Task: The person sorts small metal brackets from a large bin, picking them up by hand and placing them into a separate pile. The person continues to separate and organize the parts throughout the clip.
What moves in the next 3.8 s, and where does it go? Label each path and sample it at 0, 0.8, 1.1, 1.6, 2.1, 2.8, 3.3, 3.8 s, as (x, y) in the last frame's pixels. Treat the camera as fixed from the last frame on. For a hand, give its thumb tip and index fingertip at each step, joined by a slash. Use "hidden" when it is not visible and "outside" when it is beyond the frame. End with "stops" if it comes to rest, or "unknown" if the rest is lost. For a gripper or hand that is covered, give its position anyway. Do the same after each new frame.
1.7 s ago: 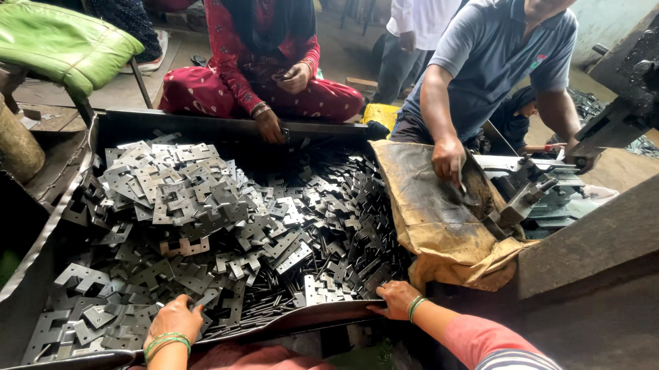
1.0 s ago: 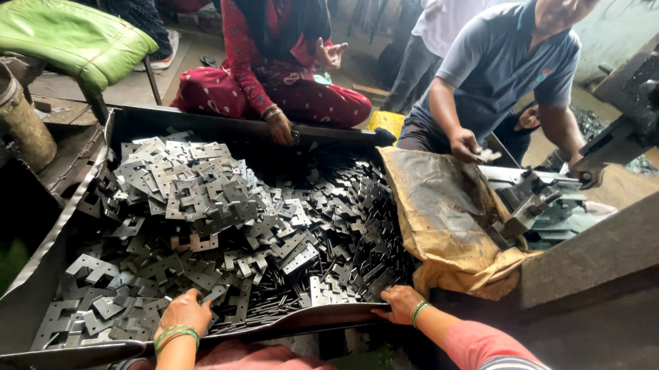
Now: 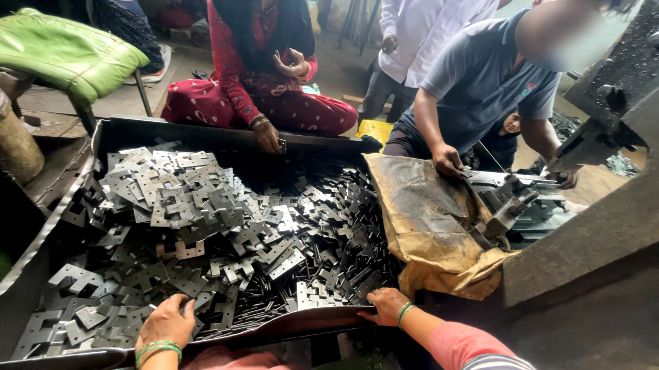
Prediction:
left hand: (192, 300)/(185, 298) (200, 307)/(189, 305) (199, 310)/(187, 308) (196, 314)/(183, 312) (197, 321)/(184, 318) (190, 307)/(184, 306) (199, 308)/(186, 302) (206, 310)/(192, 304)
right hand: (361, 315)/(377, 304) (366, 312)/(380, 302) (363, 316)/(377, 305) (362, 313)/(376, 302) (364, 314)/(378, 303) (362, 314)/(376, 303) (363, 309)/(373, 300) (357, 291)/(358, 287)

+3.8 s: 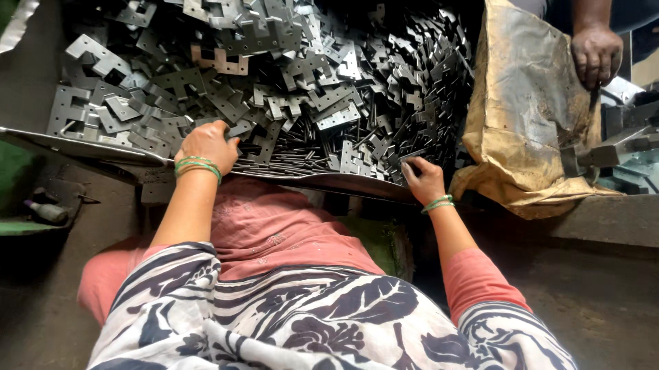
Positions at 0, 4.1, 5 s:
dark metal hinge plate: (408, 168) (549, 223) (410, 206)
right hand: (403, 165)/(406, 161) (550, 259)/(584, 221) (420, 230)/(409, 213)

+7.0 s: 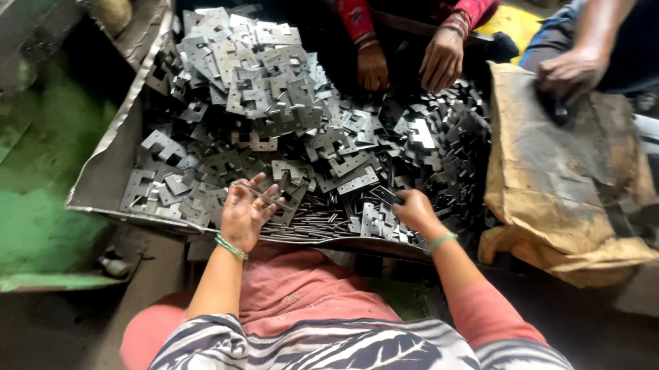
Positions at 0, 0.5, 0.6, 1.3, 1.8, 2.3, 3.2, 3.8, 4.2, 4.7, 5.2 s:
notched metal hinge plate: (259, 197) (344, 231) (349, 237) (551, 159) (565, 191) (565, 191) hidden hidden hidden hidden hidden
dark metal hinge plate: (386, 196) (355, 233) (357, 244) (549, 163) (580, 196) (580, 196) hidden hidden hidden hidden hidden
notched metal hinge plate: hidden hidden hidden (262, 166) (273, 175) (287, 205) (320, 225) (296, 200) (303, 207) (326, 217) (317, 206)
dark metal hinge plate: hidden hidden hidden hidden (432, 167) (413, 182) (404, 165) (404, 196) (368, 182) (335, 218) (326, 216)
left hand: (244, 187)/(252, 186) (305, 193)/(335, 205) (316, 189)/(339, 206) (264, 183)/(249, 160) (276, 177)/(254, 168) (285, 200)/(281, 193) (319, 219)/(320, 215) (267, 176)/(278, 174) (288, 175)/(309, 174) (316, 186)/(330, 199) (296, 182)/(319, 186)
right hand: (391, 207)/(394, 197) (346, 247)/(346, 224) (344, 247)/(339, 221) (540, 183)/(548, 158) (417, 175)/(440, 168) (416, 184)/(413, 161) (410, 172)/(413, 161) (395, 202)/(405, 173) (361, 199)/(367, 163) (329, 239)/(321, 219) (330, 231)/(311, 204)

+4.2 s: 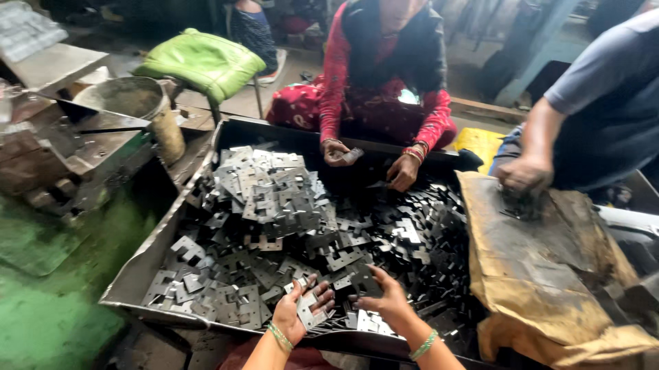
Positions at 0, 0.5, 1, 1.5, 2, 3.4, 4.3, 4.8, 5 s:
notched metal hinge plate: (307, 306) (327, 315) (319, 300) (533, 232) (546, 269) (546, 269) hidden hidden hidden
dark metal hinge plate: (364, 281) (335, 316) (327, 308) (539, 234) (554, 268) (554, 268) hidden hidden hidden
notched metal hinge plate: hidden hidden hidden hidden hidden (266, 288) (294, 281) (294, 278) (278, 276)
left hand: (295, 279)/(313, 278) (319, 289)/(332, 303) (302, 282)/(322, 287) (287, 306)/(262, 265) (285, 307)/(275, 286) (278, 291)/(263, 275) (294, 282)/(287, 271) (295, 277)/(309, 284) (290, 277)/(295, 275)
right hand: (360, 302)/(365, 268) (330, 347)/(323, 323) (331, 335)/(314, 305) (528, 261)/(526, 238) (483, 268)/(475, 255) (345, 231)/(344, 229) (330, 287)/(322, 276) (302, 327)/(298, 311) (350, 294)/(347, 282)

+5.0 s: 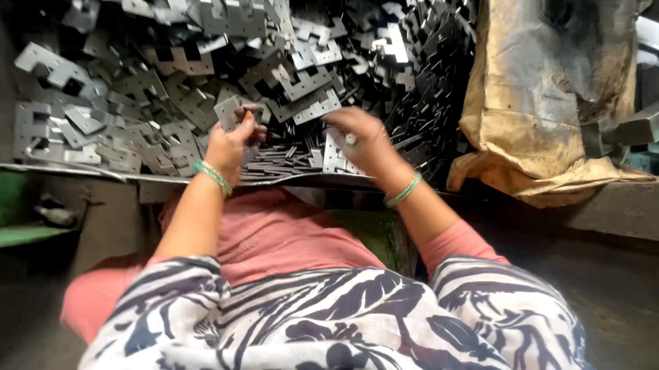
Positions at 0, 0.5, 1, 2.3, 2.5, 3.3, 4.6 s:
notched metal hinge plate: (233, 112) hidden hidden (315, 158) (312, 172) (619, 57) (538, 122)
dark metal hinge plate: hidden hidden (389, 143) (336, 150) (328, 169) (623, 63) (551, 129)
left hand: (250, 113)/(257, 109) (276, 153)/(273, 147) (298, 162)/(298, 154) (333, 144)/(344, 130) (329, 151)/(344, 142) (255, 120)/(251, 112) (281, 168)/(281, 164)
right hand: (328, 135)/(325, 119) (376, 130)/(353, 119) (396, 158)/(395, 141) (386, 152)/(356, 139) (368, 162)/(341, 165) (589, 74)/(617, 48) (357, 160)/(357, 148)

